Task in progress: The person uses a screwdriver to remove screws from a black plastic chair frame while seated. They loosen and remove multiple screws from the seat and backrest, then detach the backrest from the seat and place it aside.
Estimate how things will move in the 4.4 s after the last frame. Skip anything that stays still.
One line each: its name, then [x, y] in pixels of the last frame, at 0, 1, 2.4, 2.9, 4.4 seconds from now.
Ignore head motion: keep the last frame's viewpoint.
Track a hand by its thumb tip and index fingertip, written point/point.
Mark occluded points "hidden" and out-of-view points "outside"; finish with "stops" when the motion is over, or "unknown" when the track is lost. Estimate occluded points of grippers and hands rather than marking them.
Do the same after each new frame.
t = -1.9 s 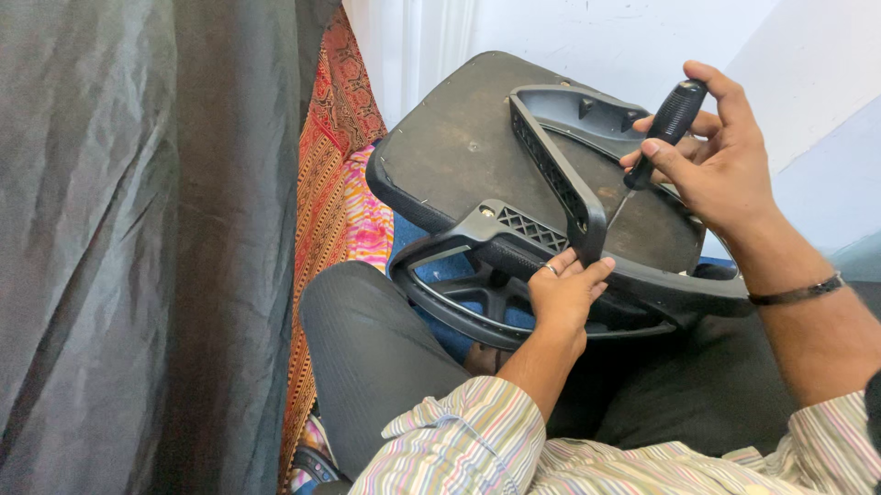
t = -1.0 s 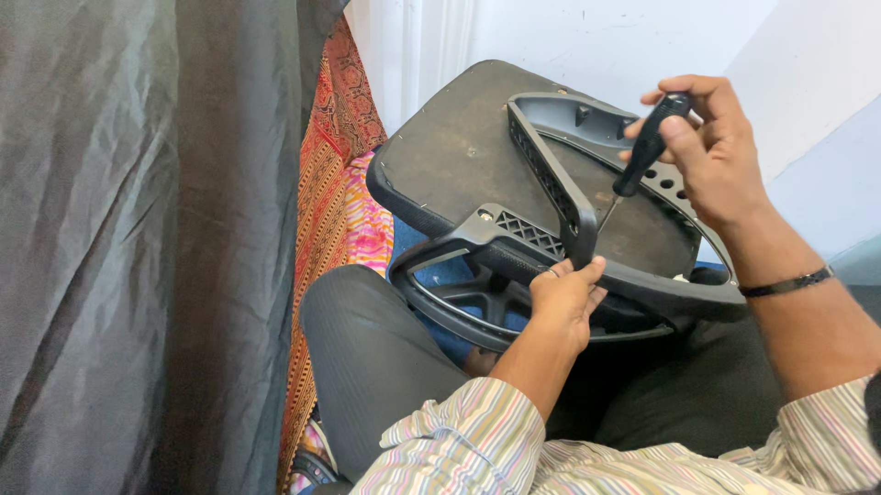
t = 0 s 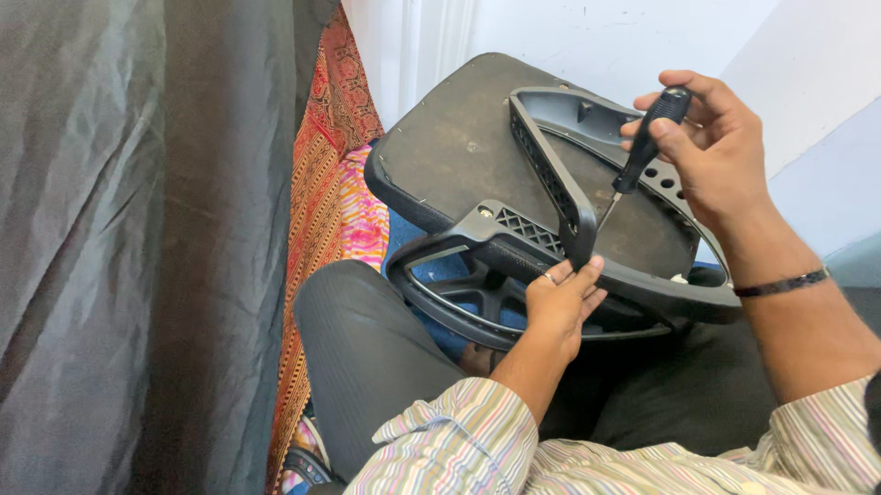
black-handled screwdriver: [641, 155] [634, 156] [633, 159] [629, 158] [635, 183]
right hand: [652, 124]/[663, 79] [656, 134]/[657, 79] [666, 133]/[663, 89] [627, 144]/[644, 83] [672, 114]/[684, 152]

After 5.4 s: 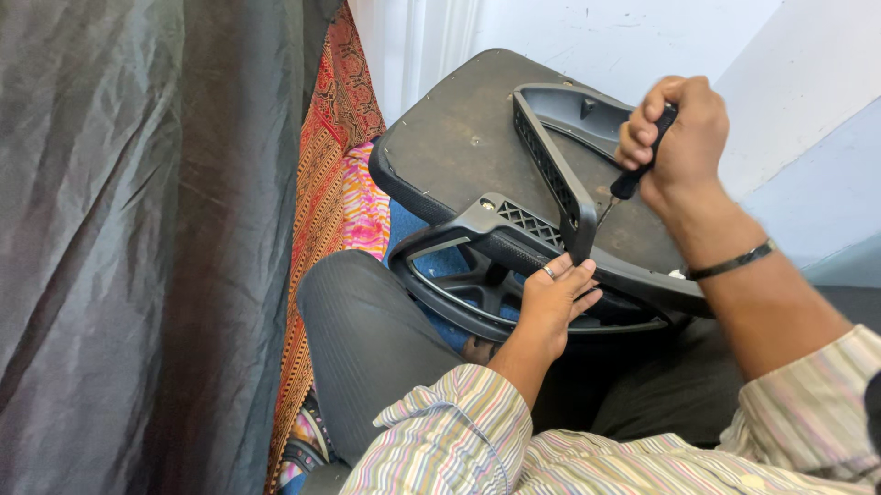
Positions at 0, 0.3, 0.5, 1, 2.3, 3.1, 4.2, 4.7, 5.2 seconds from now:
black-handled screwdriver: [639, 165] [646, 170] [652, 170] [652, 168] [648, 157] [628, 154] [647, 152] [634, 151] [624, 154]
right hand: [681, 85]/[662, 117] [676, 104]/[666, 99] [682, 95]/[696, 123] [710, 104]/[690, 123] [627, 130]/[674, 78] [603, 136]/[627, 67] [646, 139]/[664, 81] [662, 122]/[657, 76] [617, 129]/[661, 90]

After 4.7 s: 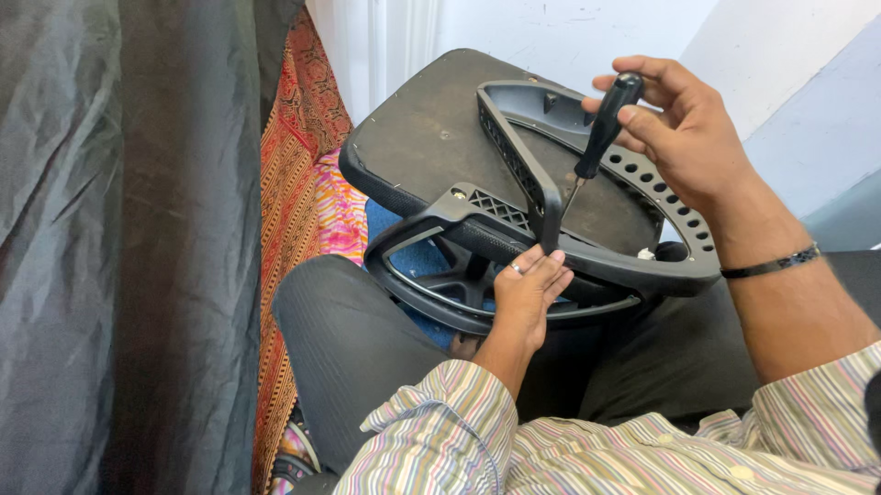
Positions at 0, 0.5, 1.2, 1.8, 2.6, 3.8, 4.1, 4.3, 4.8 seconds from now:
black-handled screwdriver: [599, 140] [591, 144] [593, 148] [598, 145] [605, 152] [590, 131] [587, 132] [580, 123] [575, 123]
black plastic loop armrest: [549, 201] [546, 205] [548, 204] [547, 205] [598, 262] [648, 171] [652, 178] stops
left hand: [559, 255]/[557, 245] [555, 260]/[555, 254] [555, 252]/[555, 251] [556, 255]/[554, 253] [627, 181]/[593, 139] [613, 130]/[608, 63] [632, 137]/[612, 90] [604, 123]/[604, 75] [601, 114]/[602, 73]
right hand: [623, 111]/[615, 67] [582, 120]/[621, 80] [596, 105]/[602, 63] [612, 121]/[620, 84] [600, 132]/[609, 111] [566, 285]/[574, 223] stops

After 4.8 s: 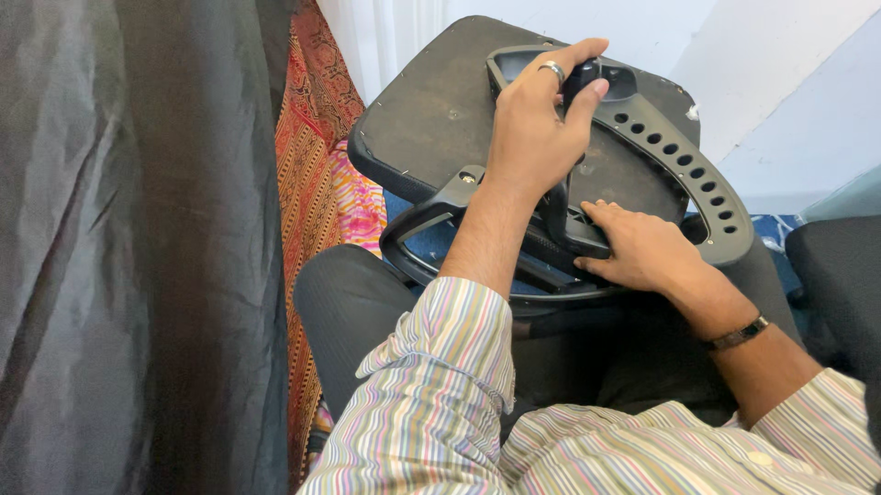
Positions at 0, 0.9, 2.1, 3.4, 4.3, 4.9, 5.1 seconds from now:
black-handled screwdriver: [580, 91] [574, 104] [579, 100] [570, 95] [592, 90] [621, 106] [634, 89]
left hand: [607, 78]/[606, 33] [613, 102]/[596, 62] [615, 72]/[614, 46] [597, 70]/[596, 41] [623, 77]/[621, 38] [653, 106]/[647, 65] [653, 88]/[652, 43]

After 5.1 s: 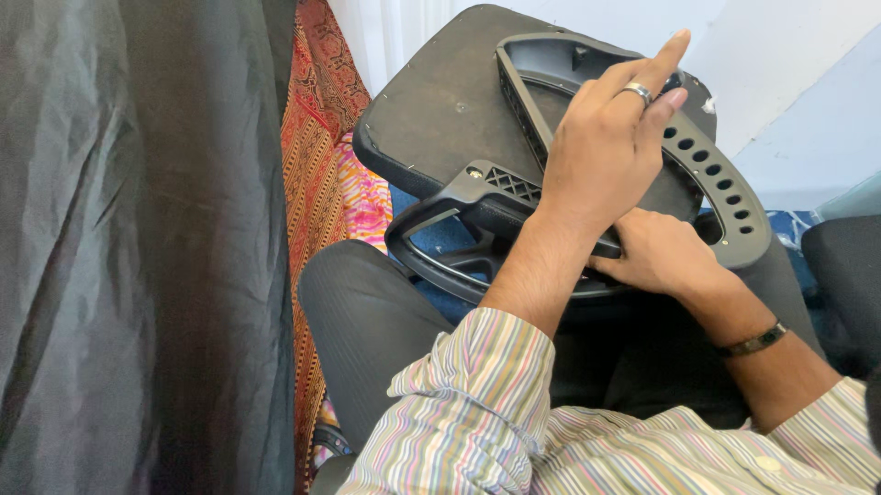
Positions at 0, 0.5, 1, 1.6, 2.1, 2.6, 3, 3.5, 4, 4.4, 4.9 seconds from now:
black-handled screwdriver: [661, 96] [614, 90] [723, 132] [726, 140] [731, 166] [718, 110] [851, 37] outside hidden hidden hidden
black plastic loop armrest: [691, 151] [683, 143] [556, 174] [590, 211] [552, 178] [661, 154] [752, 128] [845, 143] [869, 173] outside [718, 158]
black chair seat with attached armrest: [507, 136] [507, 136] [507, 136] [507, 136] [569, 155] [527, 138] [545, 137] [566, 149] [574, 162] [552, 163] [561, 176]
left hand: [681, 96]/[683, 48] [632, 84]/[631, 48] [751, 149]/[711, 95] [561, 210]/[527, 181] [468, 152]/[448, 146] [629, 151]/[599, 114] [731, 273]/[653, 154] [541, 308]/[548, 233] [460, 232]/[435, 173] [415, 181]/[346, 143] [523, 149]/[469, 91]
right hand: [591, 263]/[602, 219] [588, 266]/[598, 205] [674, 148]/[690, 146] [699, 156]/[713, 141] [689, 166]/[699, 156] [712, 39]/[670, 98] [806, 32]/[772, 49] [877, 81]/[850, 66] [826, 151]/[811, 136] [815, 164]/[794, 152] [852, 194]/[819, 186]

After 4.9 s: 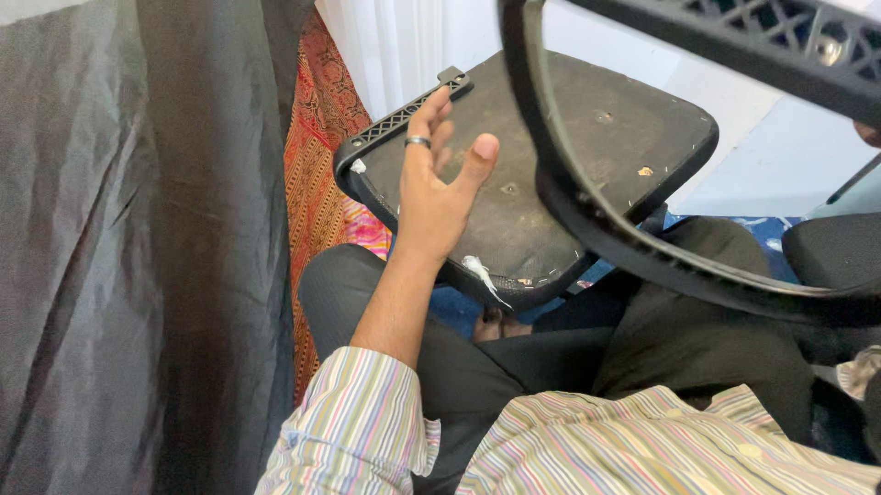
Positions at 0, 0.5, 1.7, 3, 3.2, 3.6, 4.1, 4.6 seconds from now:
black-handled screwdriver: hidden [819, 80] [631, 106] [635, 169] [698, 129] [714, 151] [727, 177] [538, 263]
black plastic loop armrest: [674, 151] [660, 246] [597, 215] [555, 249] [553, 248] [536, 250] [536, 250] [499, 270]
black chair seat with attached armrest: [526, 172] [514, 162] [507, 166] [513, 163] [515, 158] [523, 151] [539, 158] [543, 154]
left hand: [486, 148]/[442, 101] [431, 204]/[386, 227] [450, 238]/[457, 254] [437, 231]/[394, 249] [440, 221]/[398, 246] [417, 203]/[384, 225] [413, 196]/[375, 218] [418, 208]/[382, 226]
right hand: [804, 180]/[776, 174] [751, 164]/[720, 161] [612, 149]/[598, 142] [613, 171]/[626, 169] [674, 132]/[692, 147] [683, 160]/[707, 180] [708, 201]/[751, 204] [522, 275]/[498, 237]

